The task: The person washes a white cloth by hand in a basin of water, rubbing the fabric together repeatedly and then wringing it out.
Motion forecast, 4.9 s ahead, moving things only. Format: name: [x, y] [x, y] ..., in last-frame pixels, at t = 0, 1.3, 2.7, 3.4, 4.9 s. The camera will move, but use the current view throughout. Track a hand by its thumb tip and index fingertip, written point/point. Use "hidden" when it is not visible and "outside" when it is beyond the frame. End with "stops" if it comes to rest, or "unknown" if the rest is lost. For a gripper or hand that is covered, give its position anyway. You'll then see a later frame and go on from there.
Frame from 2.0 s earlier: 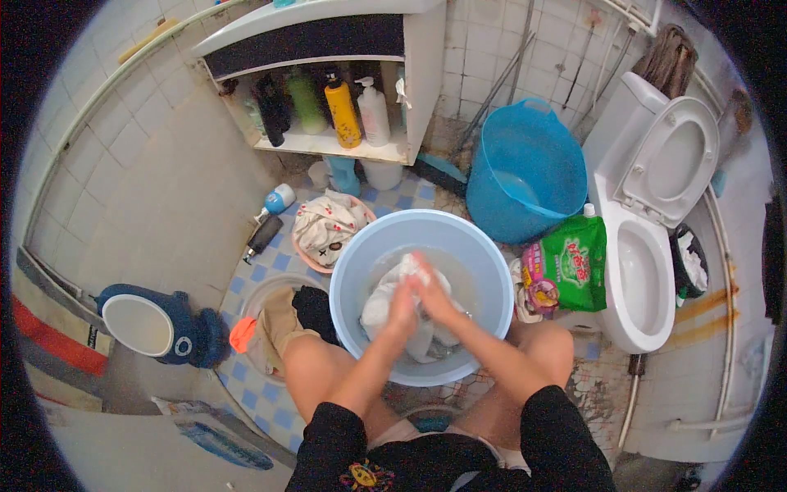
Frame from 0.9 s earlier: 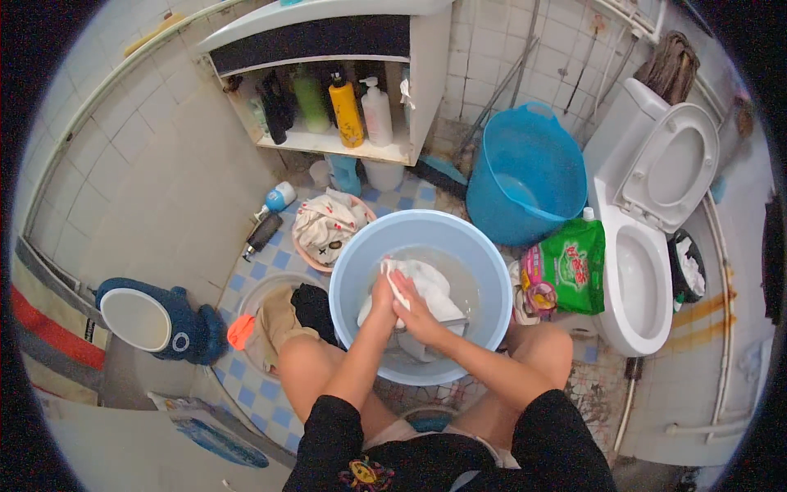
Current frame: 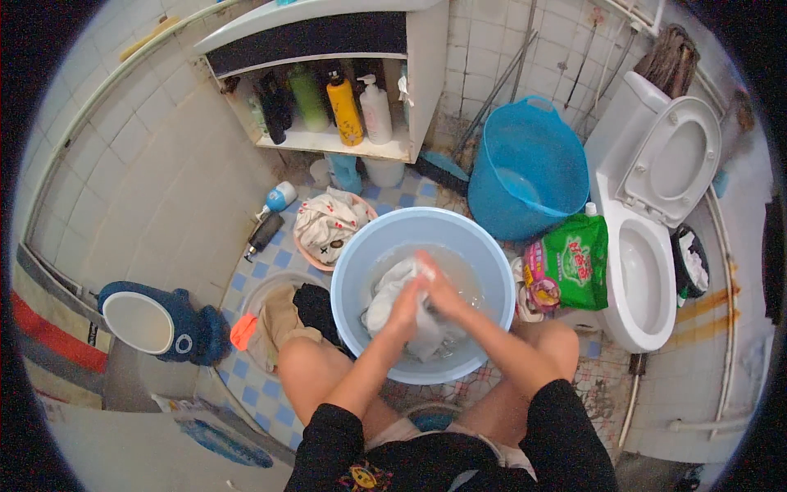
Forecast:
white cloth: [409, 305] [417, 304] [418, 305] [415, 304] [426, 312]
left hand: [406, 281]/[415, 279] [394, 271]/[408, 271] [413, 283]/[421, 278] [393, 278]/[405, 276] [406, 312]/[399, 290]
right hand: [413, 277]/[413, 255] [405, 297]/[404, 272] [424, 272]/[428, 247] [401, 292]/[398, 266] [456, 291]/[456, 289]

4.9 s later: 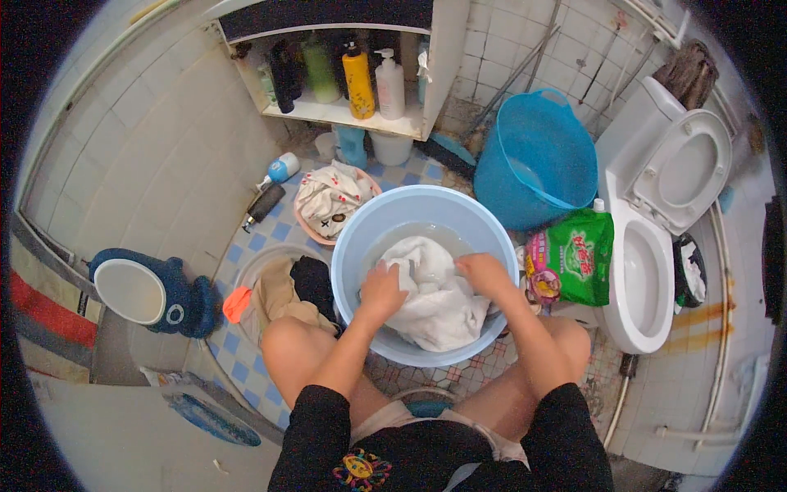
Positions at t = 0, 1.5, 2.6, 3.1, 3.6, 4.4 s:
white cloth: [429, 293] [419, 285] [431, 284] [415, 282] stops
left hand: [409, 291]/[404, 268] [404, 325]/[410, 310] [415, 302]/[409, 282] [400, 247]/[393, 237] [407, 249]/[418, 248] [420, 257]/[427, 251]
right hand: [461, 273]/[461, 272] [461, 292]/[464, 290] [475, 284]/[469, 273] [422, 263]/[425, 240] [415, 261]/[415, 239] [431, 245]/[429, 227]

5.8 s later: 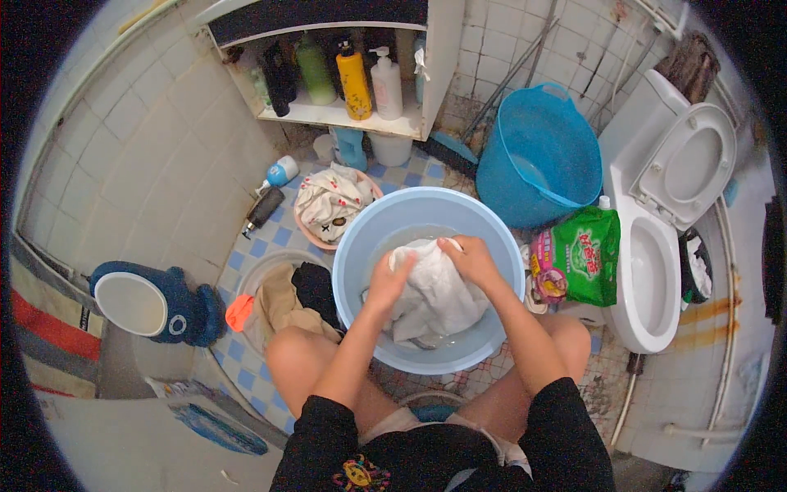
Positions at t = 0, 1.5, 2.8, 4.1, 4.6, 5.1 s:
left hand: [411, 257]/[414, 254] [418, 260]/[409, 245] [408, 252]/[418, 255] [409, 264]/[422, 266] [423, 267]/[440, 266] [426, 267]/[435, 260]
right hand: [441, 242]/[446, 248] [423, 275]/[426, 246] [415, 278]/[419, 251] [427, 264]/[430, 242] [455, 246]/[453, 232] [444, 257]/[444, 237]

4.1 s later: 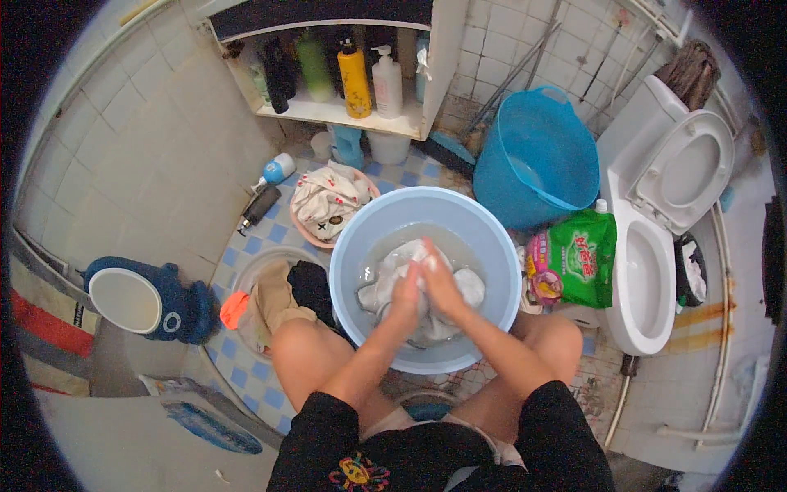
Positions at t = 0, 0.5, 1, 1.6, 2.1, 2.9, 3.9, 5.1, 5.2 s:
left hand: [405, 262]/[418, 265] [419, 266]/[436, 265] [422, 266]/[431, 259] [401, 259]/[417, 255] [426, 273]/[426, 269] [419, 266]/[422, 249] [410, 262]/[422, 258] [408, 261]/[418, 256] [430, 272]/[431, 264]
right hand: [423, 263]/[426, 241] [451, 246]/[449, 232] [440, 256]/[440, 236] [416, 277]/[417, 250] [466, 232]/[462, 232] [432, 260]/[436, 244] [415, 273]/[417, 250] [413, 281]/[413, 254] [439, 256]/[439, 239]

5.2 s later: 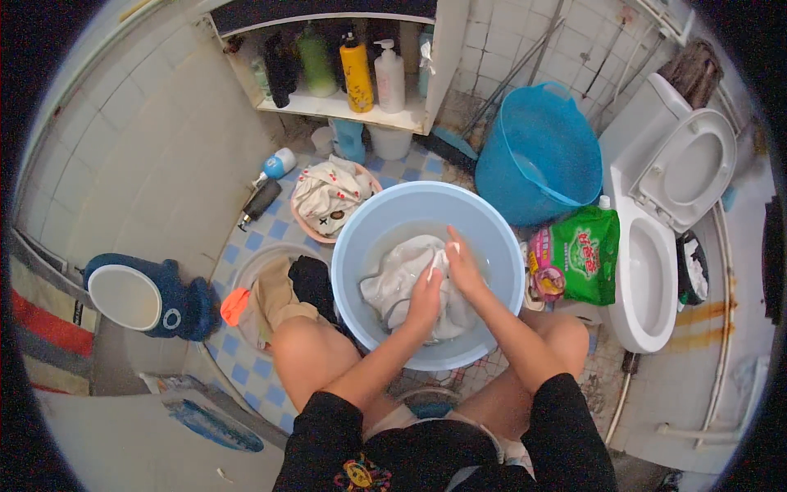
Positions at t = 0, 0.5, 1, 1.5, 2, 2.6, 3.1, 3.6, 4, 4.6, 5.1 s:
left hand: [433, 268]/[434, 259] [413, 262]/[423, 258] [396, 254]/[408, 245] [407, 261]/[417, 254] [425, 266]/[436, 261] [396, 243]/[395, 244] [431, 263]/[434, 254] [437, 269]/[437, 257] [430, 267]/[433, 262] [405, 259]/[411, 254] [403, 254]/[410, 249]
right hand: [442, 252]/[442, 235] [422, 266]/[423, 243] [410, 280]/[411, 254] [425, 264]/[426, 239] [451, 242]/[446, 232] [448, 276]/[455, 270] [443, 254]/[449, 245] [448, 252]/[455, 238] [443, 253]/[443, 234] [410, 278]/[411, 254] [445, 250]/[439, 232]

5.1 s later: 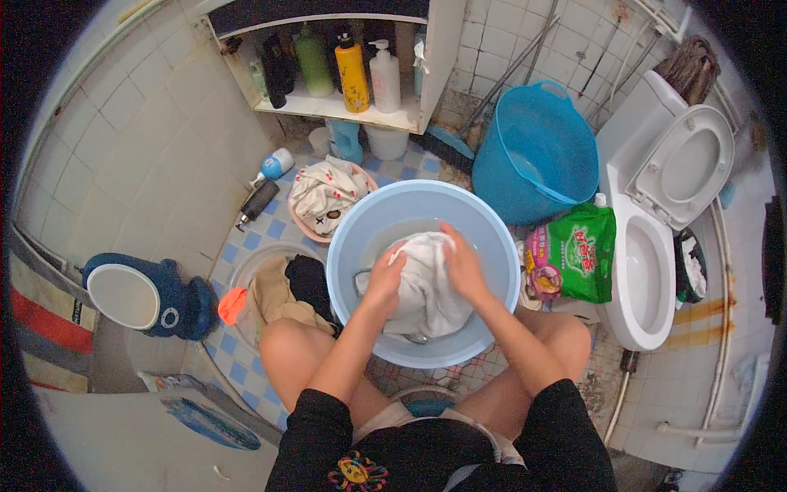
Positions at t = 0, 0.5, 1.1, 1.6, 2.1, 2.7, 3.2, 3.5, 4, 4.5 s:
left hand: [402, 252]/[410, 247] [410, 258]/[419, 256] [419, 261]/[431, 257] [420, 265]/[430, 260] [424, 266]/[427, 257] [399, 253]/[404, 247] [396, 257]/[406, 250] [425, 268]/[433, 262] [401, 259]/[410, 254] [395, 259]/[404, 256]
right hand: [444, 247]/[438, 229] [418, 268]/[414, 250] [431, 256]/[428, 237] [456, 238]/[446, 232] [439, 249]/[433, 237] [452, 234]/[442, 231] [426, 258]/[419, 241] [452, 245]/[449, 231] [432, 258]/[425, 244] [416, 274]/[408, 255]

